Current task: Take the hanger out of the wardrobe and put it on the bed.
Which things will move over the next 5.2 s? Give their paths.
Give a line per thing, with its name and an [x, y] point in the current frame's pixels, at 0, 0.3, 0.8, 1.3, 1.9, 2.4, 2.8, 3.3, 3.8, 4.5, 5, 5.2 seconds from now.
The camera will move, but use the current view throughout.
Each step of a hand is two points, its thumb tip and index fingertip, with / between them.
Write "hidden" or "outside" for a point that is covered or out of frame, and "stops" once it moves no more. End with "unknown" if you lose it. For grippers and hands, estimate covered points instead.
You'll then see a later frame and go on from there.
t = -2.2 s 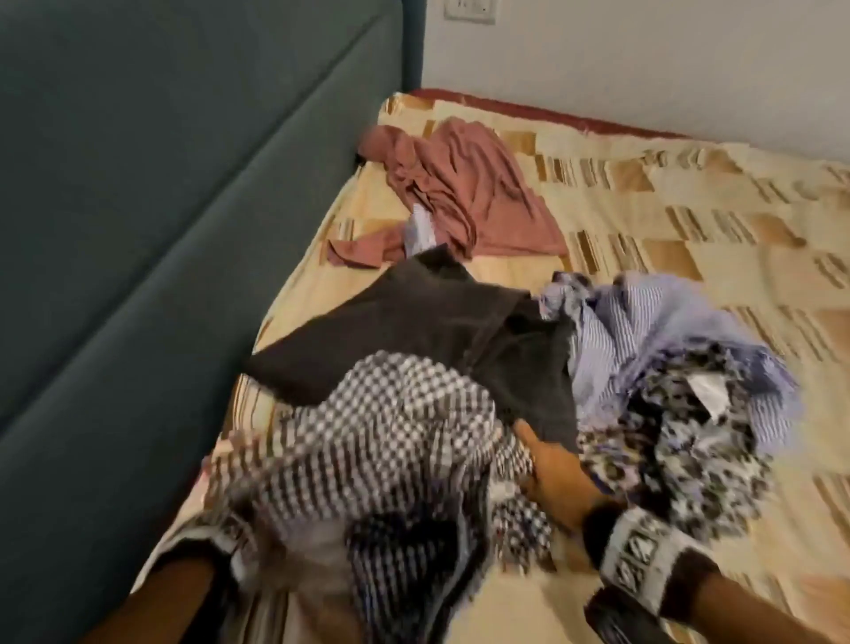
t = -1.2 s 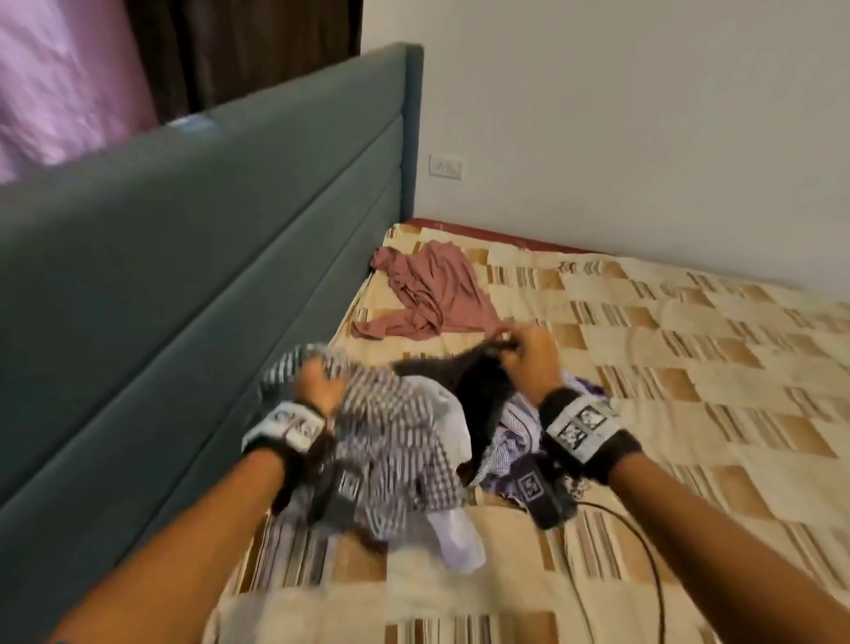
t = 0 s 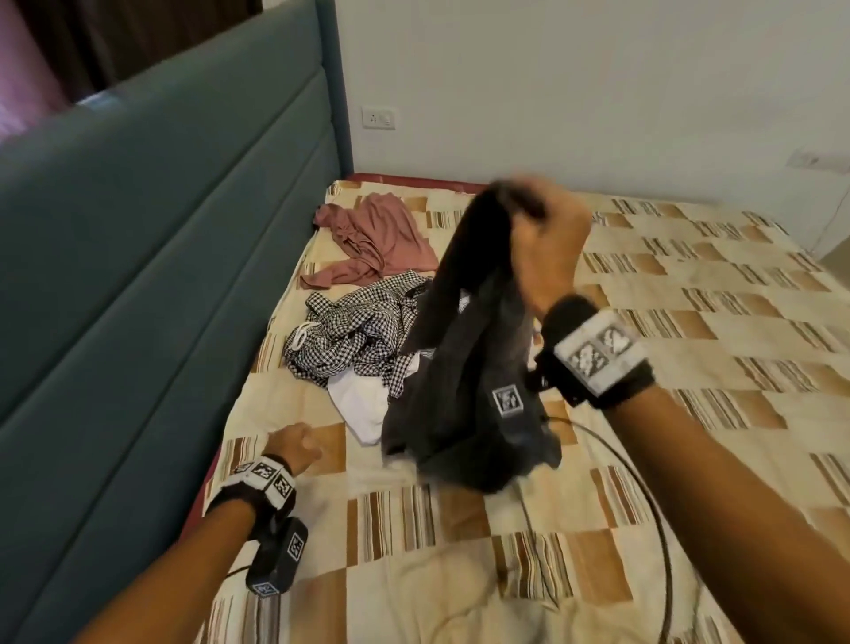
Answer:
dark grey jeans: [471, 365] [428, 316] [423, 371] [423, 371] [423, 371] hidden hidden hidden hidden hidden hidden hidden
left hand: [318, 449]/[307, 434] [295, 446]/[290, 436] [306, 466]/[297, 452] [444, 547]/[445, 506] outside unknown
right hand: [511, 204]/[499, 181] [439, 314]/[433, 304] [464, 443]/[461, 433] [524, 509]/[516, 486] outside unknown

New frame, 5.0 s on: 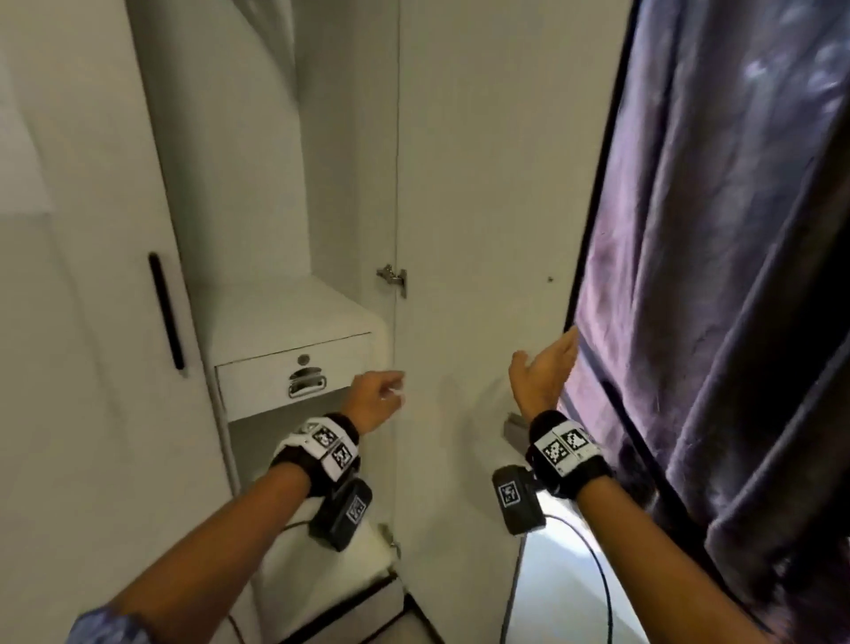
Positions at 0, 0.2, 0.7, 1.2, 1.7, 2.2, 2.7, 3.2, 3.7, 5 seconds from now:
wardrobe door with figure drawing: [485, 292] [293, 565] stops
wardrobe door labelled WS-12: [86, 319] [86, 319] outside outside outside outside outside stops
left hand: [398, 397]/[399, 373] [300, 370]/[298, 348] [171, 301]/[161, 310] [92, 399]/[93, 407] outside unknown
right hand: [521, 355]/[572, 332] [428, 351]/[456, 302] [291, 335]/[293, 301] [141, 351]/[162, 308] outside outside [116, 125]/[121, 74] outside outside outside

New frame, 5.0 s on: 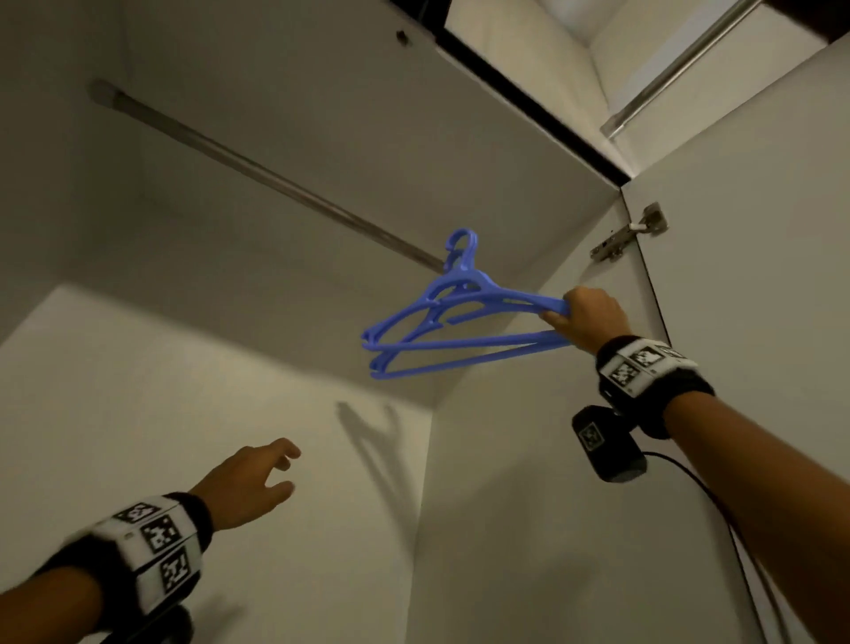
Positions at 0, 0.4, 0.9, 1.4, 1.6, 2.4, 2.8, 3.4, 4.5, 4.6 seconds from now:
bunch of blue plastic hangers: [465, 321] [349, 518] outside hidden hidden hidden hidden hidden hidden hidden
left hand: [297, 482]/[301, 455] outside/[293, 606] unknown
right hand: [543, 314]/[566, 322] [537, 627]/outside unknown

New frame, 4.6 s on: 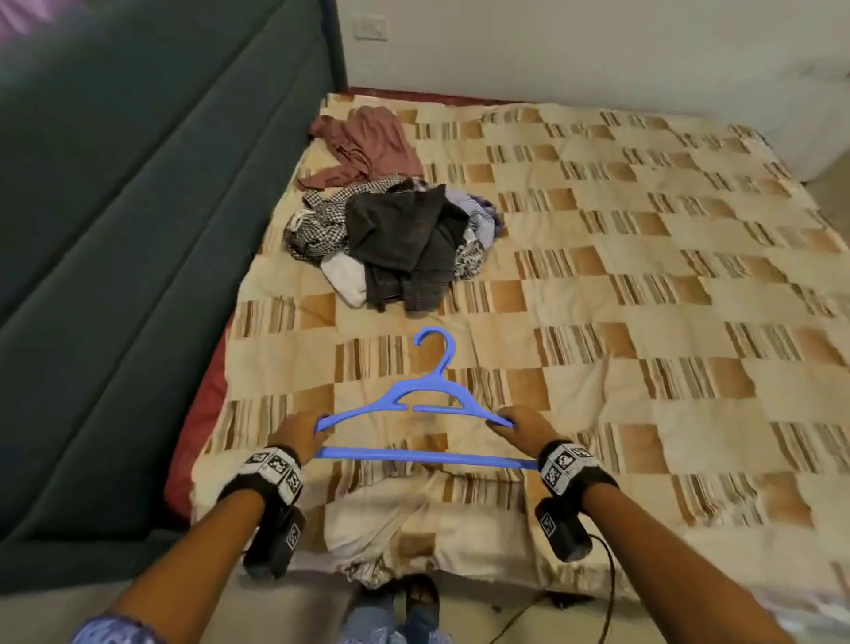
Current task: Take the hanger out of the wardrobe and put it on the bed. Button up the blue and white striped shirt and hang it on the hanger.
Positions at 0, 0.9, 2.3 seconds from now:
bunch of blue plastic hangers: [425, 414] [445, 335] [533, 200]
left hand: [326, 429]/[328, 418] [357, 335]/[364, 328] [444, 239]/[421, 200]
right hand: [487, 425]/[499, 437] [505, 346]/[510, 348] [543, 217]/[552, 224]

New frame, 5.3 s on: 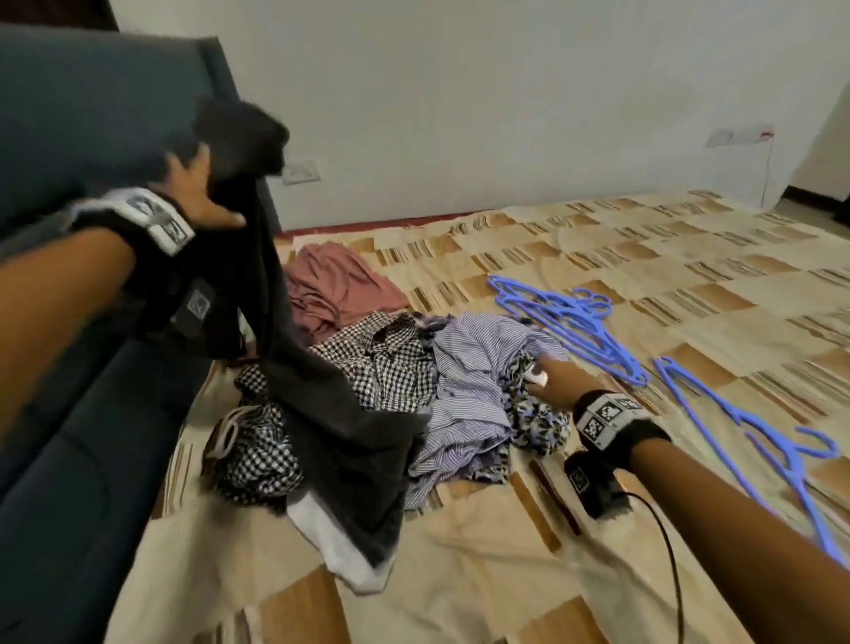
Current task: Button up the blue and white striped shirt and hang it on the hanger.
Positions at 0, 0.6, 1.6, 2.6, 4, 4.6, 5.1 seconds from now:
dark grey jeans: [292, 359] outside stops
blue and white striped shirt: [471, 385] [469, 385] [612, 452] [528, 496] [540, 443] [614, 326] [598, 370]
left hand: [241, 224]/[194, 159] [348, 456]/[356, 454] [681, 367]/[690, 356] [384, 394]/[412, 386] [592, 78]/[600, 107] outside [420, 191]/[408, 170]
right hand: [528, 386]/[537, 374] [468, 422]/[468, 418] [733, 392]/[738, 330] [715, 446]/[707, 445] [637, 355]/[664, 372] outside outside

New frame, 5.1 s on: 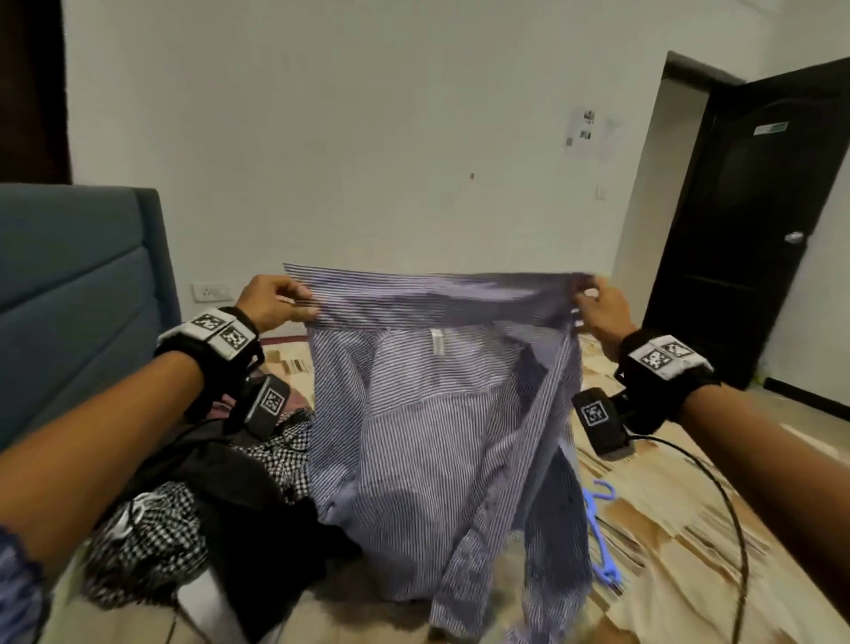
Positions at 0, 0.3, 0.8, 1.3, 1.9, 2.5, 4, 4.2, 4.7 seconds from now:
single blue plastic hanger: [600, 531] [600, 531] [600, 531] [600, 531] [600, 531] [600, 531] [561, 462] [566, 475] [579, 486]
blue and white striped shirt: [445, 438] [443, 479] [447, 497] [455, 378] [439, 438] [431, 489] [430, 548] [433, 541] [430, 552]
left hand: [312, 314]/[305, 303] [315, 340]/[308, 333] [315, 342]/[308, 350] [308, 221]/[297, 212] [323, 252]/[331, 250] [333, 338]/[331, 334] [398, 405]/[389, 410] [408, 389]/[401, 389] [425, 436]/[430, 431]
right hand: [574, 296]/[569, 293] [570, 327]/[582, 322] [546, 355]/[544, 357] [613, 182]/[612, 177] [604, 254]/[609, 251] [588, 362]/[584, 355] [603, 449]/[594, 479] [589, 446]/[578, 475] [574, 437]/[554, 465]

